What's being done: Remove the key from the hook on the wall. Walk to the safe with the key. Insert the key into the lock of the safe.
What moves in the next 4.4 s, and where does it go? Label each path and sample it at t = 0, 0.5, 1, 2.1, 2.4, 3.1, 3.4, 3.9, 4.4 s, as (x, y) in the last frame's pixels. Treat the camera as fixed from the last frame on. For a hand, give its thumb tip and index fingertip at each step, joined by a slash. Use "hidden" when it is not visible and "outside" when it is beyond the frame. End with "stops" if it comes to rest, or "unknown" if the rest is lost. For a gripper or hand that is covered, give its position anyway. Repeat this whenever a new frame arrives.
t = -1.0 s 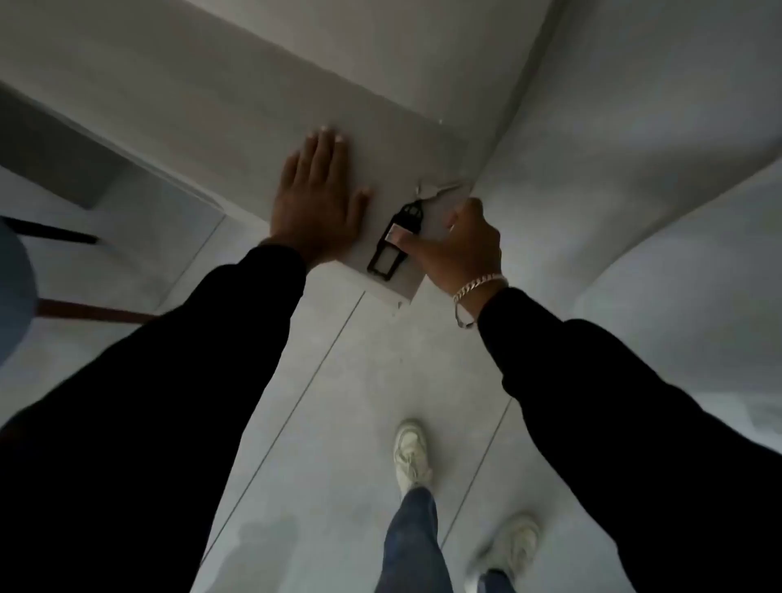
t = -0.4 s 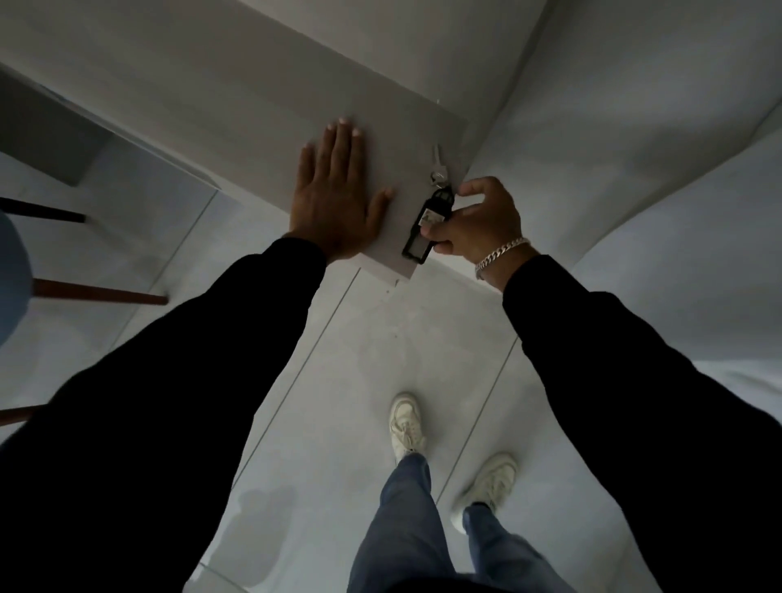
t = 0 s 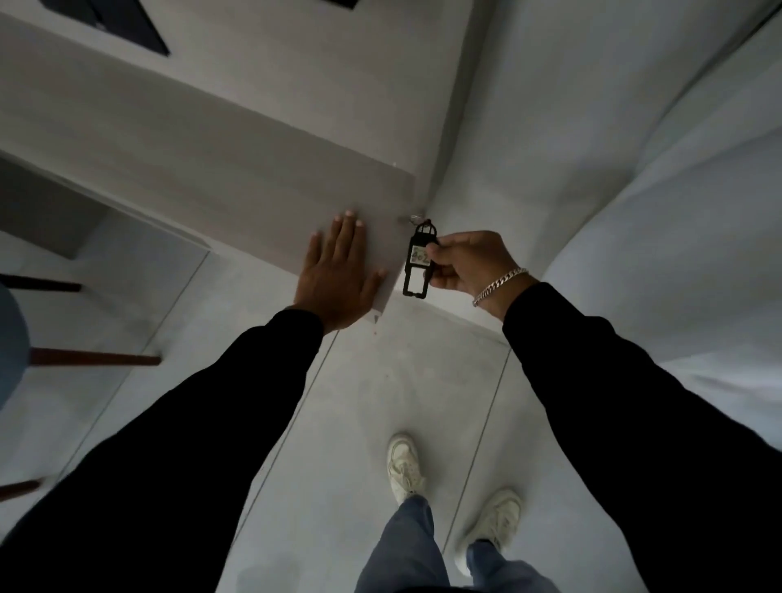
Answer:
silver key with black key tag: (420, 254) (671, 320) outside hidden hidden hidden hidden hidden hidden
left hand: (378, 268)/(354, 223) (606, 270)/(604, 185) outside unknown
right hand: (427, 251)/(425, 252) (689, 313)/(689, 302) outside unknown

